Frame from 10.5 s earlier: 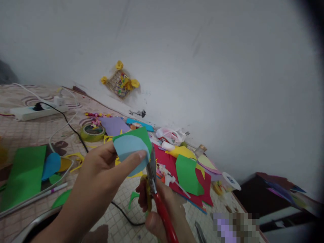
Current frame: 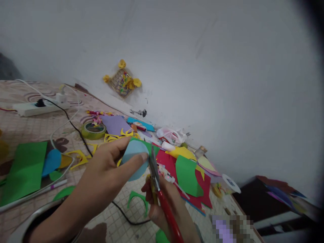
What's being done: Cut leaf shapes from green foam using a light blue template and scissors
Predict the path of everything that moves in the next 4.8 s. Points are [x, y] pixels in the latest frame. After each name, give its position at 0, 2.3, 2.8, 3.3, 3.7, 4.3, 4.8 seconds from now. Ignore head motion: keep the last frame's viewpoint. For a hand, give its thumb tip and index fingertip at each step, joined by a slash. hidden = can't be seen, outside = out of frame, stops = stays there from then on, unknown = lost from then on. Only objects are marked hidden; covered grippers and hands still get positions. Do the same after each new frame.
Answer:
red and yellow scissors: [157, 186] hidden hidden [163, 188] [199, 175] [187, 175] [152, 185]
light blue leaf template: [136, 159] [135, 164] [136, 164] [136, 163] [149, 177] [154, 187] [126, 149]
green foam leaf piece: [146, 146] [144, 150] [144, 149] [145, 148] [161, 177] [162, 196] [136, 146]
left hand: [148, 151]/[142, 160] [150, 160]/[142, 171] [151, 163]/[143, 169] [149, 160]/[142, 166] [157, 179]/[149, 187] [163, 177]/[155, 190] [136, 140]/[132, 148]

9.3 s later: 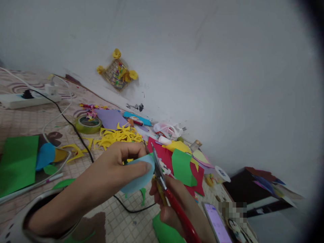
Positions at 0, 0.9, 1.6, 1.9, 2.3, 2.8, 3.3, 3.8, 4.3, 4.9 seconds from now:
red and yellow scissors: [163, 184] [165, 184] [183, 194] [183, 195] [184, 194] [185, 194] [190, 178] [151, 217] [153, 225] [163, 225]
light blue leaf template: [139, 173] [138, 174] [141, 192] [140, 193] [140, 194] [139, 194] [148, 207] [119, 237] [126, 242] [136, 237]
green foam leaf piece: [153, 169] [155, 170] [162, 180] [163, 183] [162, 185] [161, 190] [132, 218] outside [62, 193] [62, 193]
left hand: [153, 165]/[142, 173] [153, 165]/[142, 173] [156, 183]/[151, 188] [157, 185]/[150, 189] [155, 188]/[153, 194] [157, 187]/[151, 194] [162, 199]/[150, 203] [122, 236]/outside [72, 184]/[57, 196] [110, 204]/[104, 214]
right hand: [162, 212]/[152, 189] [163, 212]/[158, 201] [189, 242]/[179, 211] [192, 238]/[180, 211] [188, 233]/[180, 212] [185, 228]/[191, 212] [159, 191]/[166, 189] [123, 232]/[136, 219] [131, 238]/[140, 230] [142, 230]/[147, 229]

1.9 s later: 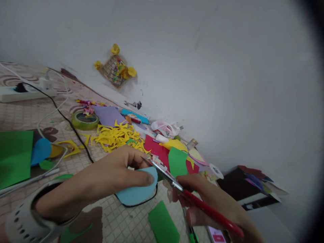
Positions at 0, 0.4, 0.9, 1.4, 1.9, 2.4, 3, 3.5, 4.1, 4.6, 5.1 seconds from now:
red and yellow scissors: [179, 188] [179, 188] [180, 188] [185, 172] [147, 209] [149, 217] [159, 217] [181, 221] [192, 232] [189, 212] [146, 203]
light blue leaf template: [138, 186] [137, 187] [137, 187] [145, 199] [117, 228] [123, 234] [133, 229] [116, 229] stops
green foam leaf piece: [159, 178] [159, 179] [158, 184] [129, 210] [100, 236] [59, 188] stops
green foam rectangle: [164, 223] [164, 223] [164, 223] [164, 223] [164, 223] [164, 223] [164, 223] [164, 223] [168, 234] [157, 204] [133, 169]
left hand: [154, 179]/[148, 183] [152, 182]/[150, 188] [154, 181]/[149, 188] [159, 193]/[147, 197] [119, 227]/[93, 242] [69, 179]/[54, 190] [107, 198]/[102, 208] [124, 215]/[129, 210] outside/[170, 231] [154, 195]/[155, 185] [129, 160]/[121, 163]
right hand: [185, 225]/[176, 204] [182, 222]/[175, 205] [179, 218]/[185, 205] [156, 184]/[162, 183] [121, 223]/[133, 212] [127, 230]/[136, 222] [138, 223]/[143, 222] [171, 219]/[177, 222] [182, 230]/[189, 237] [178, 205]/[180, 211] [143, 194]/[149, 182]

